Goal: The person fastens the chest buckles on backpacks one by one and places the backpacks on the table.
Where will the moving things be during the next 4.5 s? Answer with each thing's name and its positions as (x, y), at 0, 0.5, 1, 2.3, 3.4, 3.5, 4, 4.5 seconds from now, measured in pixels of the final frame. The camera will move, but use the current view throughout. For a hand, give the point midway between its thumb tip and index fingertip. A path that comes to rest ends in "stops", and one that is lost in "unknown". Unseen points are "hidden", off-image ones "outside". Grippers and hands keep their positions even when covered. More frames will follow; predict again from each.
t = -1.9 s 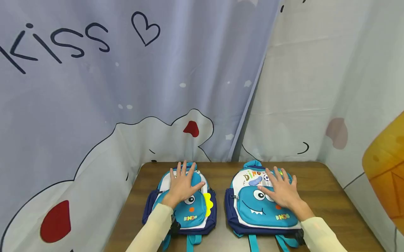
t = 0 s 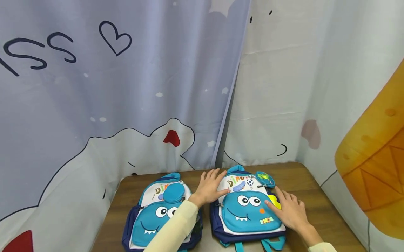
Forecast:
left hand: (226, 179) (234, 182) (242, 181) (246, 179) (248, 180) stops

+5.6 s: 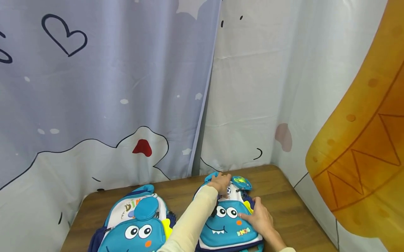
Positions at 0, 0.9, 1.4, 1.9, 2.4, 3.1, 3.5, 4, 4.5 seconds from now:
left hand: (227, 188) (226, 187) (226, 185) (226, 182) (226, 180) (224, 178) (224, 175) stops

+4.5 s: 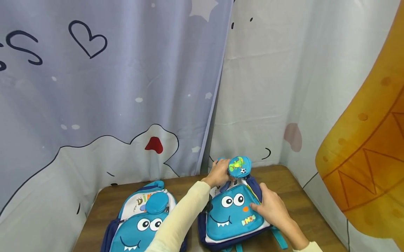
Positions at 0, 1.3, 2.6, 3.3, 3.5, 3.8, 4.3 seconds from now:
blue dinosaur backpack: (234, 205) (237, 204) (241, 204) (242, 203) stops
left hand: (232, 170) (229, 165) (227, 159) (224, 158) stops
right hand: (250, 196) (249, 193) (251, 191) (248, 188) stops

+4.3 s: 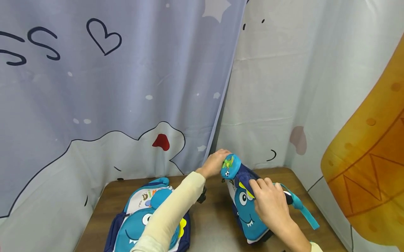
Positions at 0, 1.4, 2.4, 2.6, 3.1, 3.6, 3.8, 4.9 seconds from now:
blue dinosaur backpack: (249, 203) (234, 201) (237, 205) (237, 206) (236, 207) (235, 209) (234, 209) (232, 210)
left hand: (228, 159) (215, 163) (211, 177) (212, 179) (213, 184) (211, 188) stops
right hand: (253, 190) (218, 196) (206, 211) (203, 212) (199, 216) (197, 221) (196, 222) (192, 221)

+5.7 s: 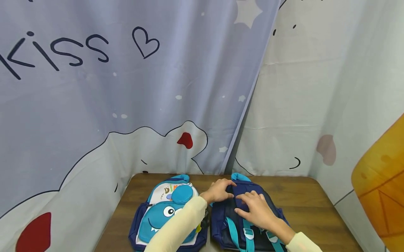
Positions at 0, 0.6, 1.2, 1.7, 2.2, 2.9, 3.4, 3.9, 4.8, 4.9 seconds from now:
left hand: (232, 190) (243, 195) (253, 201) (263, 217) (262, 222) (253, 216) (245, 215) (242, 216) (246, 214) (246, 214)
right hand: (233, 203) (246, 202) (256, 206) (264, 209) (263, 213) (261, 221) (256, 224) (253, 229) (257, 218) (256, 218)

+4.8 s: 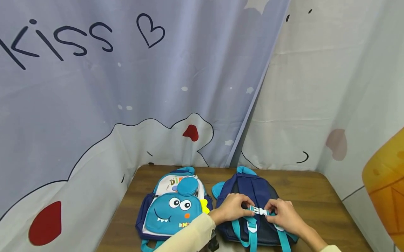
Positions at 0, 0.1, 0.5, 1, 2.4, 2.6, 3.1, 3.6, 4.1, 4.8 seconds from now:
left hand: (252, 208) (251, 208) (252, 208) (252, 208) (253, 208) (253, 209) (248, 208) (234, 199) (218, 194) (207, 191)
right hand: (262, 213) (262, 213) (262, 212) (260, 212) (255, 209) (255, 210) (251, 210) (237, 201) (222, 202) (209, 206)

